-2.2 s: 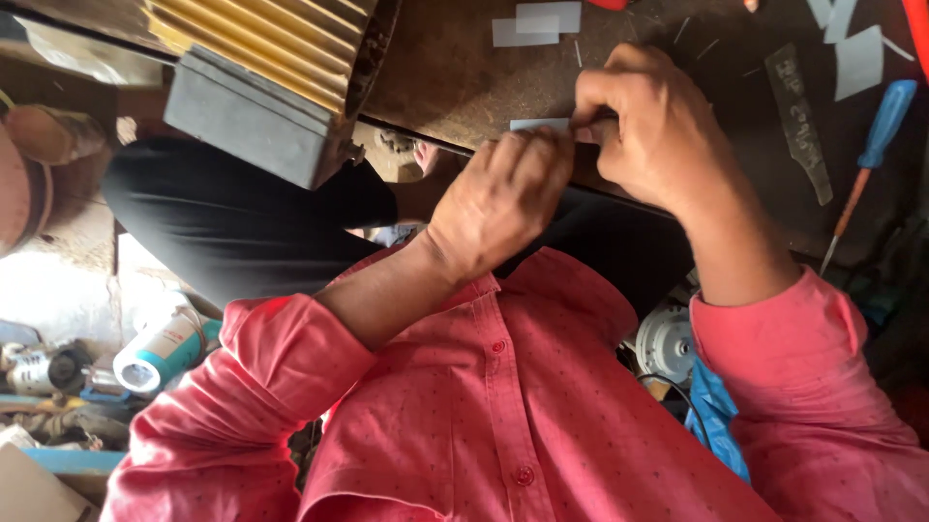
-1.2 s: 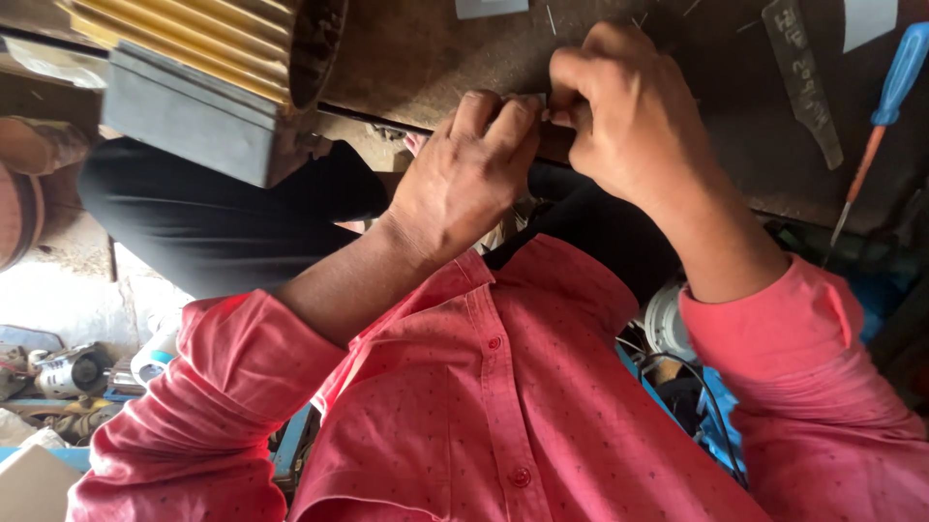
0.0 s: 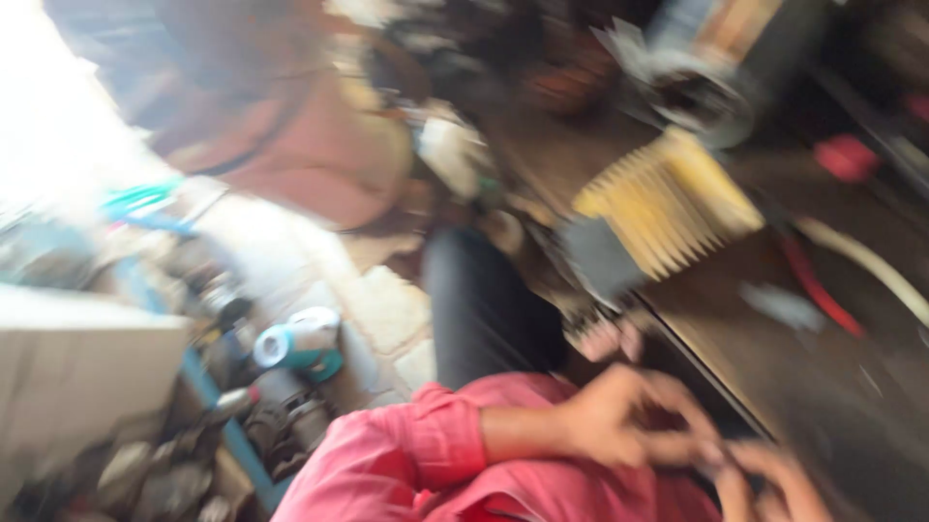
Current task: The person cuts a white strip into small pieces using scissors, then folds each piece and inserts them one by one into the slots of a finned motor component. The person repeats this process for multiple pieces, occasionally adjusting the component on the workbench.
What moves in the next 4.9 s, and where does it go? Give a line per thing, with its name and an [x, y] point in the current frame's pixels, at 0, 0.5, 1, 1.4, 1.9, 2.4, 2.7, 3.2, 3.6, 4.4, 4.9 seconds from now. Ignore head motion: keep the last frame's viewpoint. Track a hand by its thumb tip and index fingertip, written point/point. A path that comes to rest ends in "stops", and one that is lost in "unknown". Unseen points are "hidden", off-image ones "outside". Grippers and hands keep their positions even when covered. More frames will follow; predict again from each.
metal knife blade without handle: hidden hidden hidden hidden [890, 426] [839, 413] hidden hidden hidden [769, 399] hidden
left hand: [697, 449]/[699, 448] [704, 440]/[704, 446] [707, 473]/[707, 466] [709, 508]/[735, 484] [722, 521]/[726, 512] [709, 392]/[738, 375] [703, 428]/[757, 396] [713, 432]/[746, 410] [715, 439]/[749, 415] [718, 432]/[746, 407] [722, 423]/[767, 395]

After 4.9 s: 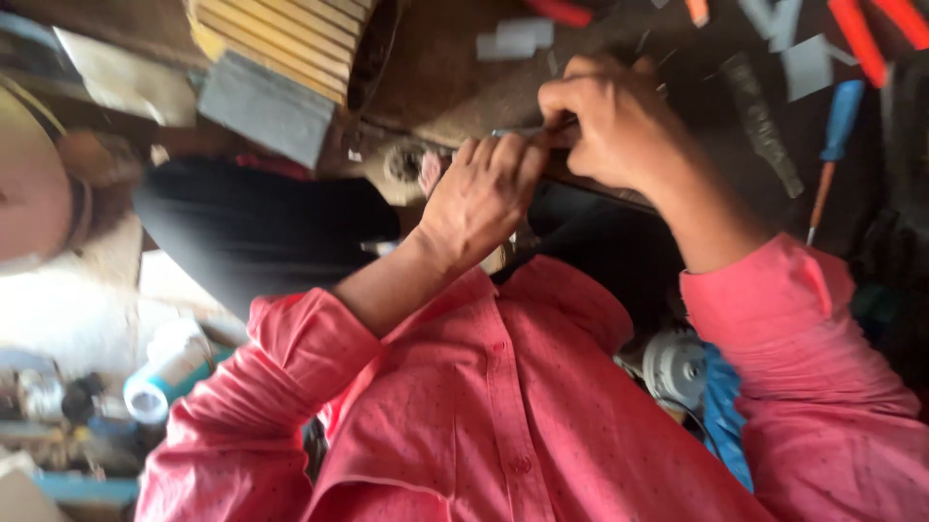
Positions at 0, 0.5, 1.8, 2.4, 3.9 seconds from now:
yellow finned motor housing with grey box: [287, 70] [287, 70] [287, 70] [287, 70] [283, 45]
small white insulation strip: [515, 133] hidden [491, 243] hidden hidden
left hand: [525, 180]/[545, 127] [517, 180]/[533, 147] [466, 253]/[467, 248] [438, 254]/[433, 253] [243, 2]/outside
right hand: [563, 140]/[558, 128] [545, 146]/[550, 122] [517, 239]/[519, 243] [468, 245]/[457, 230] [363, 65]/[335, 28]

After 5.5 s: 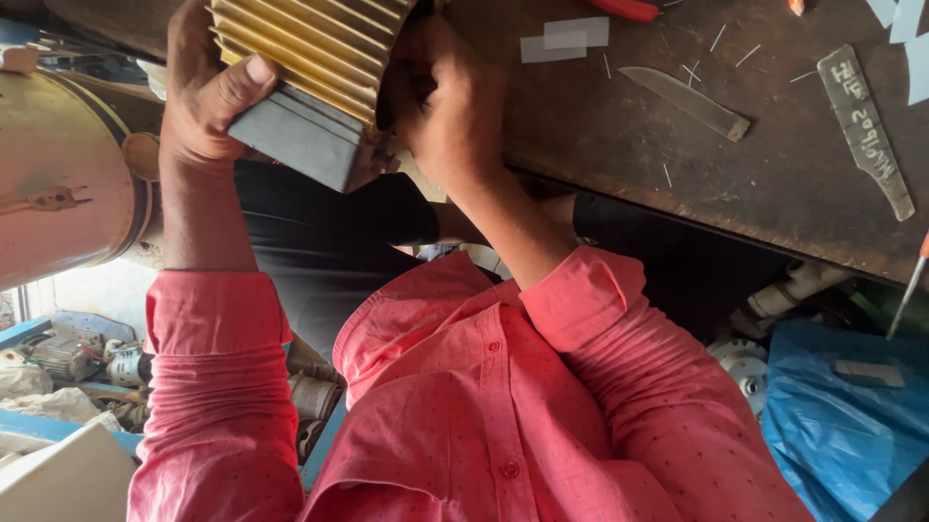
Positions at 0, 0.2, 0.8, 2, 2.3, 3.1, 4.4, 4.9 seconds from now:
yellow finned motor housing with grey box: [312, 75] [307, 73] [321, 67] [313, 19] stops
small white insulation strip: [550, 51] [550, 51] [550, 51] [522, 286] [533, 276] hidden hidden [577, 131]
metal knife blade without handle: [687, 101] [687, 101] [687, 101] [687, 101] [687, 101] hidden hidden [669, 80]
left hand: [300, 29]/outside [285, 37]/outside [299, 21]/outside [522, 281]/[522, 275] [531, 279]/[536, 275] [544, 201]/[548, 196] [579, 281]/[585, 256] [570, 136]/[586, 112]
right hand: [376, 33]/[376, 10] [399, 46]/outside [452, 81]/[451, 50] [551, 293]/[556, 284] [562, 278]/[563, 271] [577, 151]/[584, 147] [629, 261]/[637, 252] [653, 95]/[671, 55]

